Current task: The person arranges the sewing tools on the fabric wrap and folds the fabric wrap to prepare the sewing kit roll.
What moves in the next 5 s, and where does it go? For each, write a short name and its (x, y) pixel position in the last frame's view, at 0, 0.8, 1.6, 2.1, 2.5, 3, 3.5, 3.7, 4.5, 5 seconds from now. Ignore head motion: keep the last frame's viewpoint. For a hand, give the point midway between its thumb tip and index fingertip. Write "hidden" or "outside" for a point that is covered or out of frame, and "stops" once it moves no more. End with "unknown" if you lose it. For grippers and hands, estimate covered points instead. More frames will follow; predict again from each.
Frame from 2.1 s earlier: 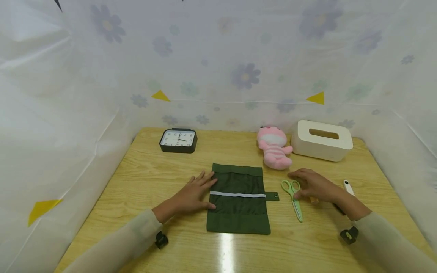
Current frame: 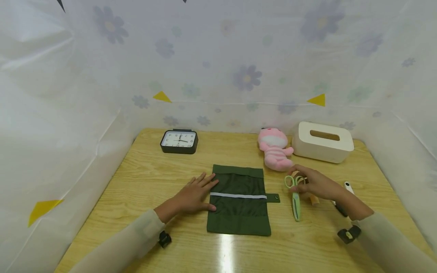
light green scissors: (296, 195) (265, 184) (226, 172) (221, 173) (221, 180) (220, 189) (219, 194) stops
right hand: (291, 183) (262, 170) (225, 159) (220, 161) (221, 168) (219, 178) (220, 182) (219, 184) stops

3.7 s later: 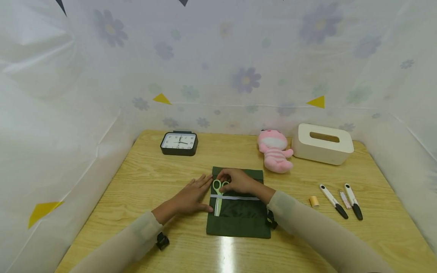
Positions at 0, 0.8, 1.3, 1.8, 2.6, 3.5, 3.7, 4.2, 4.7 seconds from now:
right hand: (219, 186) (219, 189) (219, 188) (219, 187) (227, 183) (260, 183) (268, 182) (295, 185) (313, 195)

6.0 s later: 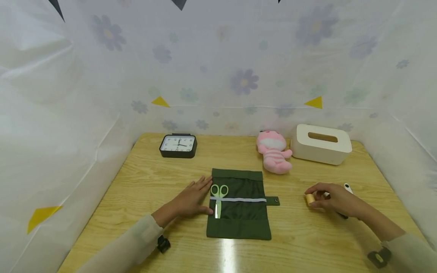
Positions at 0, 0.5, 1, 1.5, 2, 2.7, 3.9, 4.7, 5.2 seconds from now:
yellow thread spool: (310, 199) (296, 195) (273, 189) (246, 188) (232, 191) (231, 191) (230, 193) (230, 194) (229, 199)
right hand: (310, 199) (296, 196) (272, 191) (246, 185) (233, 188) (231, 190) (230, 189) (230, 190) (231, 194)

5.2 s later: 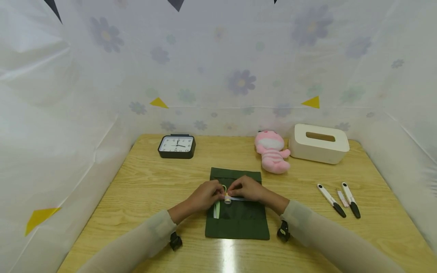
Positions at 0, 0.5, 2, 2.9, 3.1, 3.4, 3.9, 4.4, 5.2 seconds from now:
left hand: (227, 198) (226, 198) (231, 195) (239, 199) stops
right hand: (230, 194) (230, 195) (248, 191) (288, 189) (299, 188) (315, 186) (326, 186) (324, 190) (321, 188)

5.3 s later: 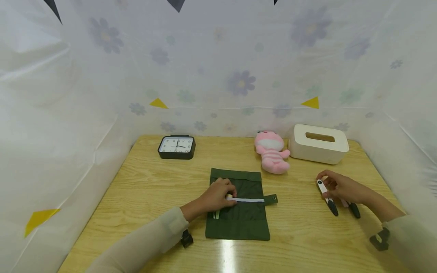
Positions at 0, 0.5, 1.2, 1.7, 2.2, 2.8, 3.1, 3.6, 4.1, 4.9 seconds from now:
white thread snips with black cap: (327, 197) (322, 195) (312, 192) (293, 189) (269, 184) (247, 179) (241, 180) (239, 187) (238, 194) (237, 207)
right hand: (320, 187) (318, 182) (309, 179) (290, 176) (267, 172) (247, 166) (243, 167) (241, 174) (239, 181) (238, 194)

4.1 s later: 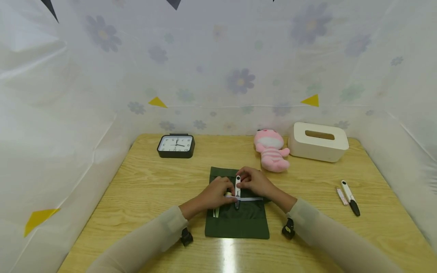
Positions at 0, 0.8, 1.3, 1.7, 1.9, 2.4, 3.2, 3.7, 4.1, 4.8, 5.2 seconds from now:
white thread snips with black cap: (238, 193) (236, 206) stops
small pink seam ripper: (342, 196) (342, 196) (342, 196) (342, 196) (342, 196) (342, 196) (342, 196) (342, 196) (342, 196) (338, 194) (320, 191)
right hand: (238, 180) (237, 193) (238, 194) (239, 193) (241, 192) (258, 187) (312, 182) (340, 182) (340, 189) (339, 191) (323, 186)

